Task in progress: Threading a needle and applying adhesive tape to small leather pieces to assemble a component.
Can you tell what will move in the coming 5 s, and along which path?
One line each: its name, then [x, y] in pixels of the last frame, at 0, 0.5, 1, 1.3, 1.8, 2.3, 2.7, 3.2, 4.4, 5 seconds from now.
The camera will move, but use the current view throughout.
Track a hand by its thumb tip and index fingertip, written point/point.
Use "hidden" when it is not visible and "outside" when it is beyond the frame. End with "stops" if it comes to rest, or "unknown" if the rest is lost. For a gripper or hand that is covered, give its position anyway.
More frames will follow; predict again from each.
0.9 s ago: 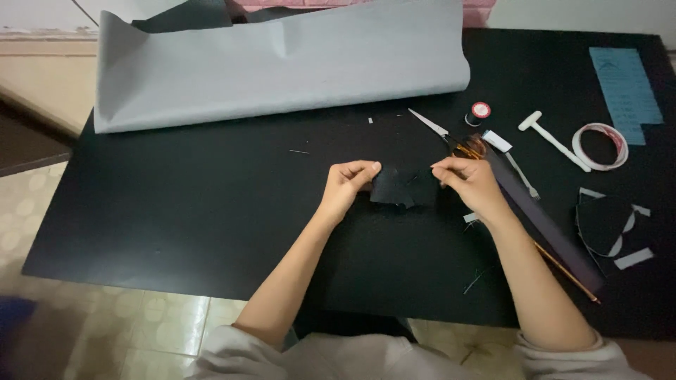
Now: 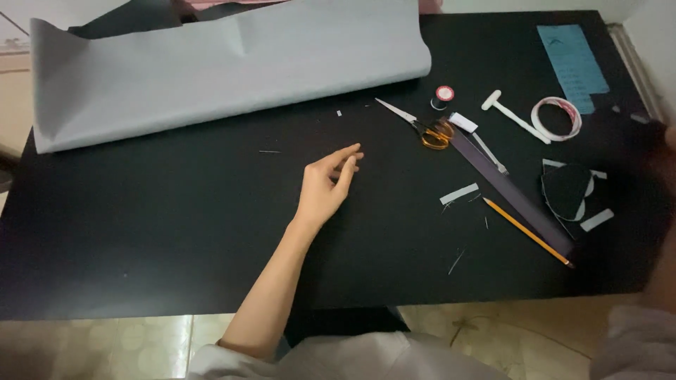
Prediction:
sewing needle: [269, 152] [269, 152] [269, 152] [269, 152] [269, 152] hidden hidden hidden [449, 98] hidden
black thread spool: [443, 97] [443, 97] [443, 97] [443, 97] [443, 97] [443, 97] [443, 97] hidden [427, 88] [455, 97]
left hand: [352, 158]/[358, 144] [356, 160]/[363, 144] [340, 159]/[343, 139] [214, 141]/[207, 124] [243, 158]/[240, 144] [275, 149]/[275, 132] [435, 119]/[424, 113] [476, 105]/[477, 87] [444, 87]/[436, 70] [463, 95]/[453, 73]

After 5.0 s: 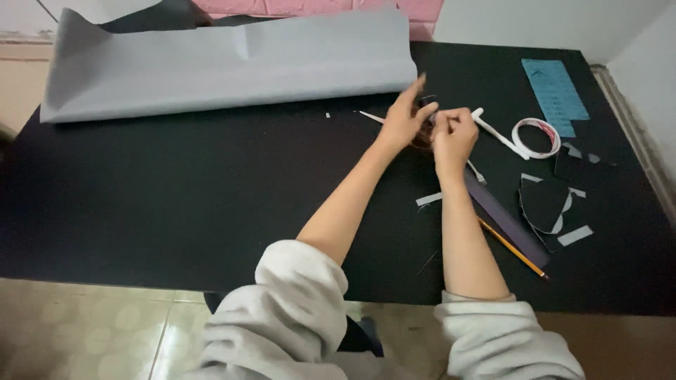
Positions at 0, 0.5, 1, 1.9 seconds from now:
black thread spool: [427, 104] [477, 113] [470, 125] [470, 125]
large rolled grey leather sheet: [235, 65] [232, 62] [236, 62] [258, 71]
left hand: [434, 103]/[426, 83] [332, 83]/[317, 49] [263, 85]/[254, 87] [71, 26]/[68, 16]
right hand: [444, 112]/[442, 115] [492, 118]/[488, 120] [401, 112]/[408, 89] [345, 134]/[360, 106]

